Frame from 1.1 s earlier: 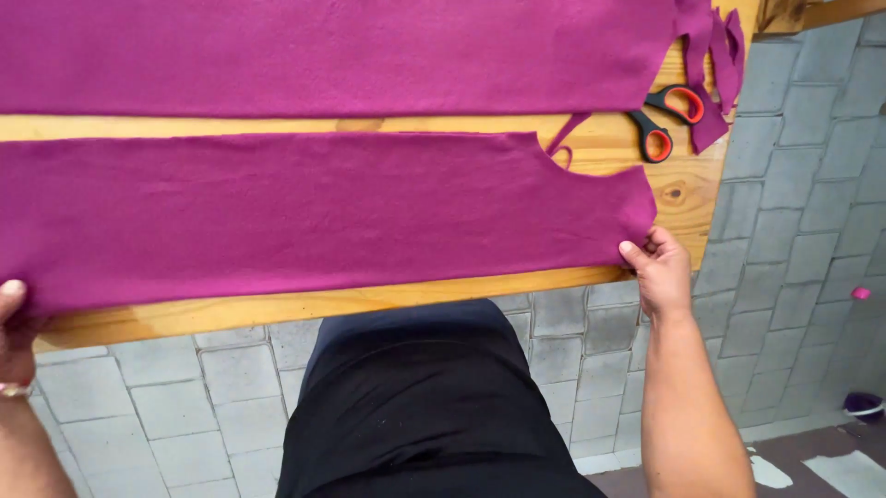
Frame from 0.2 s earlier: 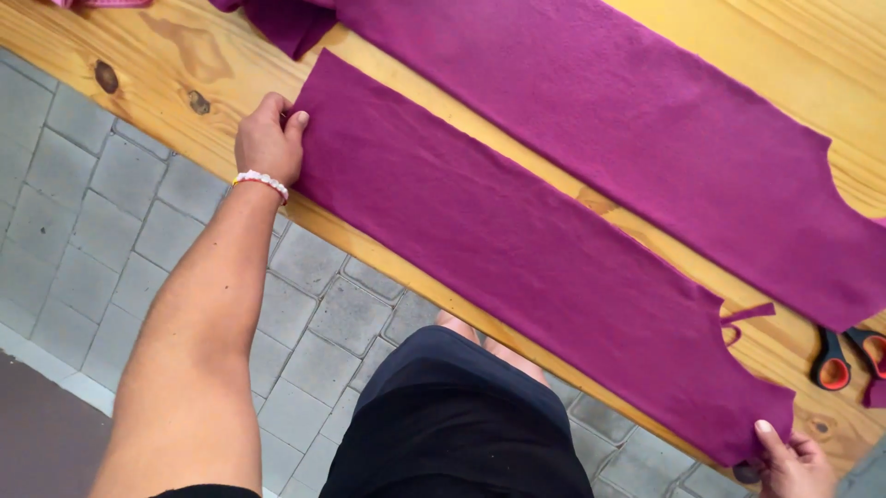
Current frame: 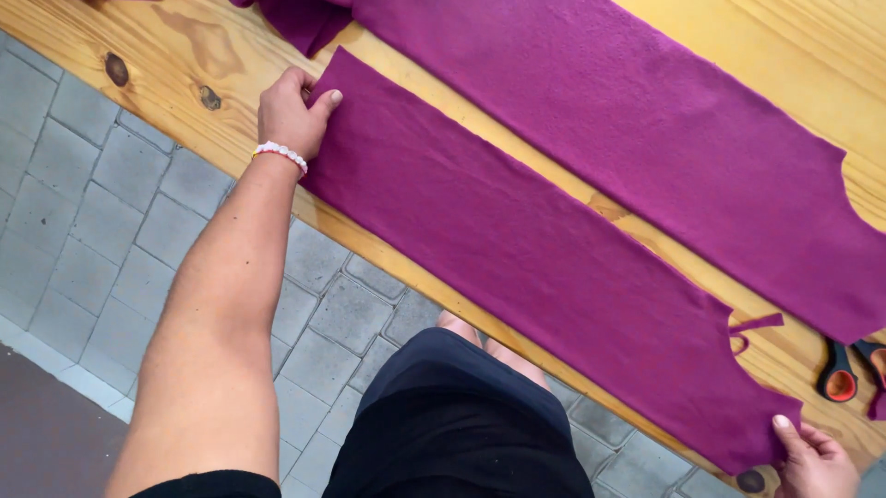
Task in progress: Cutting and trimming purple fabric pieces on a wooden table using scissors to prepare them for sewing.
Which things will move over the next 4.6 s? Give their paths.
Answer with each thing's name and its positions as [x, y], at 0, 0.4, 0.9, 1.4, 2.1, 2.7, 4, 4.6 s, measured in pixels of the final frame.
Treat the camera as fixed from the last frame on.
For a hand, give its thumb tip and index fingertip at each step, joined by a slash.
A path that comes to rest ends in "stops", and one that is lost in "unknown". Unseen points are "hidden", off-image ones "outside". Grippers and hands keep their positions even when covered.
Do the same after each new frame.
narrow purple fabric panel: [521, 260] [501, 240] [493, 247] [545, 265] [545, 265] [545, 265] [628, 283] [633, 288]
black and red scissors: [846, 360] [846, 360] [846, 360] [848, 354] outside outside [826, 414] [816, 418]
left hand: [332, 93]/[316, 98] [383, 132]/[345, 66] [410, 160]/[416, 159] unknown
right hand: [781, 406]/[795, 421] [768, 411]/[776, 418] [771, 423]/[787, 428] [844, 378]/[882, 361] outside outside [879, 472]/[871, 454] [861, 477]/[858, 462]

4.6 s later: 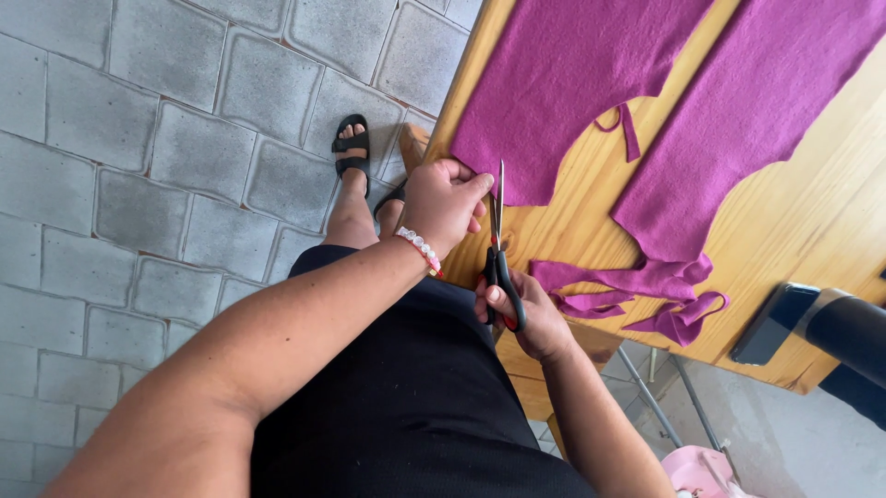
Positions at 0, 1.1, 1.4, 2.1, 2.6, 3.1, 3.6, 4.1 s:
black and red scissors: [498, 253] [494, 246] [493, 243] [493, 238] [495, 230] stops
left hand: [490, 178]/[487, 186] [488, 180]/[488, 188] [487, 180]/[487, 188] [488, 179]/[488, 187] [488, 179]/[488, 188] [487, 152]/[479, 171] [490, 161]/[479, 175] [488, 164]/[479, 178]
right hand: [480, 286]/[477, 290] [467, 274]/[477, 294] [465, 271]/[475, 293] [468, 263]/[475, 290] [464, 254]/[476, 280] stops

